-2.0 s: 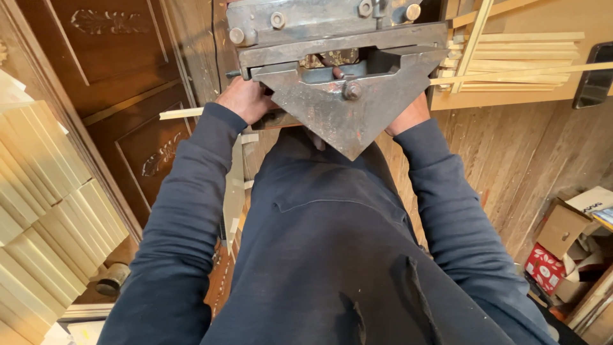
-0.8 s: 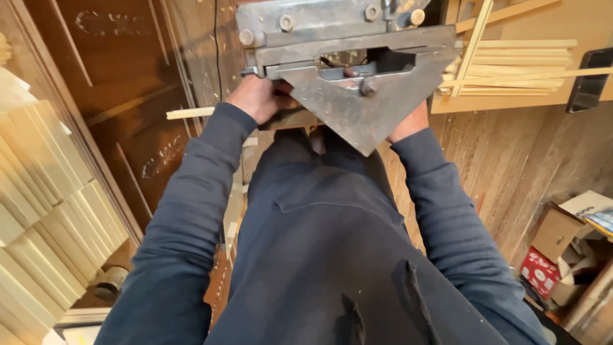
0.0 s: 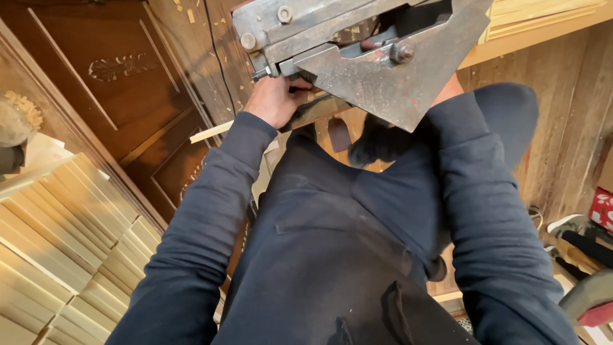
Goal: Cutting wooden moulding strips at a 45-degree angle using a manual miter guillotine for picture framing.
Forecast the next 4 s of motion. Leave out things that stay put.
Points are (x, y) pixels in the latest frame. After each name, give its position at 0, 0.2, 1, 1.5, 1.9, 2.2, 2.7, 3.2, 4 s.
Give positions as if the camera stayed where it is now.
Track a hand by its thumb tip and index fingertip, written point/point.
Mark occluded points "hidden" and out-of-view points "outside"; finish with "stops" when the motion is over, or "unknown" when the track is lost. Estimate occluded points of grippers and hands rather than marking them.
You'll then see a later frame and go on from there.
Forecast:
pale wooden moulding strip: (218, 129) (219, 130) (221, 134) (223, 134) (224, 135) (223, 133) (223, 132) (225, 134) (235, 141)

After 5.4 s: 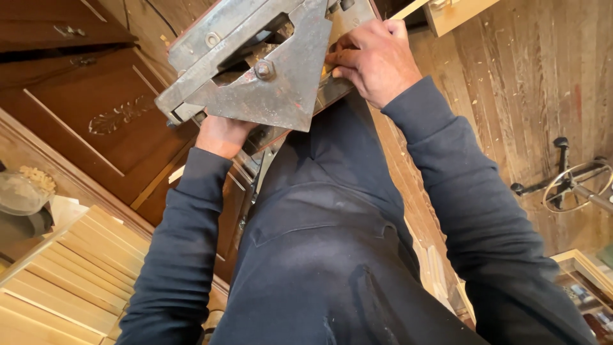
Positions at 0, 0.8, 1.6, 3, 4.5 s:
left hand: (259, 118)/(245, 93) (256, 117)/(247, 97) (258, 118)/(249, 99) (261, 115)/(248, 95) (257, 116)/(257, 107)

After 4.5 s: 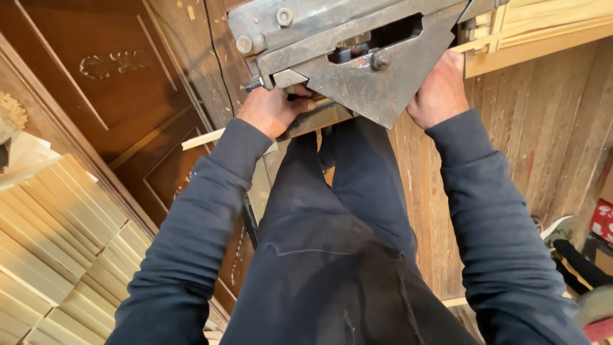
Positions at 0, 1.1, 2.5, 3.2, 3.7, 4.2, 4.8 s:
right hand: (401, 82)/(399, 68) (399, 95)/(395, 74) (440, 60)/(437, 48) (449, 59)/(465, 51) (462, 58)/(477, 52) (494, 44)/(509, 41) outside

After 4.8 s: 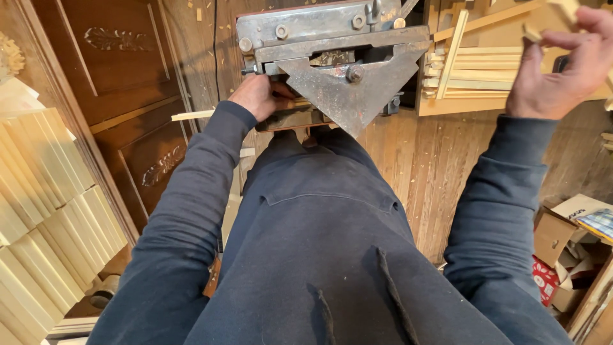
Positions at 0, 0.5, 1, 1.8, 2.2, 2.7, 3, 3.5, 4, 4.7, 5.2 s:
pale wooden moulding strip: (200, 114) (200, 113) (201, 113) (204, 113) (203, 114) (203, 113) (204, 114) (204, 112) (202, 110) (194, 116) (183, 119)
left hand: (289, 105)/(289, 95) (289, 104)/(290, 94) (288, 105)/(291, 95) (292, 105)/(292, 96) (292, 106)/(291, 94) (293, 105)/(290, 91) (294, 106)/(289, 91) (294, 105)/(291, 92) (293, 104)/(292, 94) (285, 102)/(285, 92) (275, 104)/(281, 95)
right hand: (532, 53)/(545, 45) (600, 28)/(579, 18) unknown

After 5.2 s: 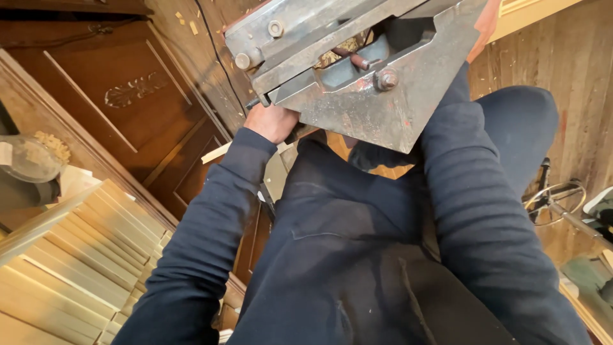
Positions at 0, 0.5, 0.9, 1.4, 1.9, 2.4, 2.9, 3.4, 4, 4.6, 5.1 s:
pale wooden moulding strip: (219, 151) (218, 150) (225, 144) (226, 147) (226, 144) (227, 143) (230, 143) (234, 144) (238, 145) stops
left hand: (296, 108)/(300, 96) (299, 104)/(296, 93) (310, 107)/(309, 97) (308, 107)/(306, 96) (312, 107)/(304, 95) (311, 106)/(305, 94) (311, 104)/(303, 93) (322, 100)/(320, 79) (322, 99)/(319, 91) (326, 99)/(324, 88) (329, 98)/(325, 91)
right hand: (445, 54)/(465, 44) (435, 70)/(450, 58) (426, 64)/(436, 47) (361, 114)/(352, 86) (361, 123)/(353, 88) outside outside (465, 3)/outside outside outside outside

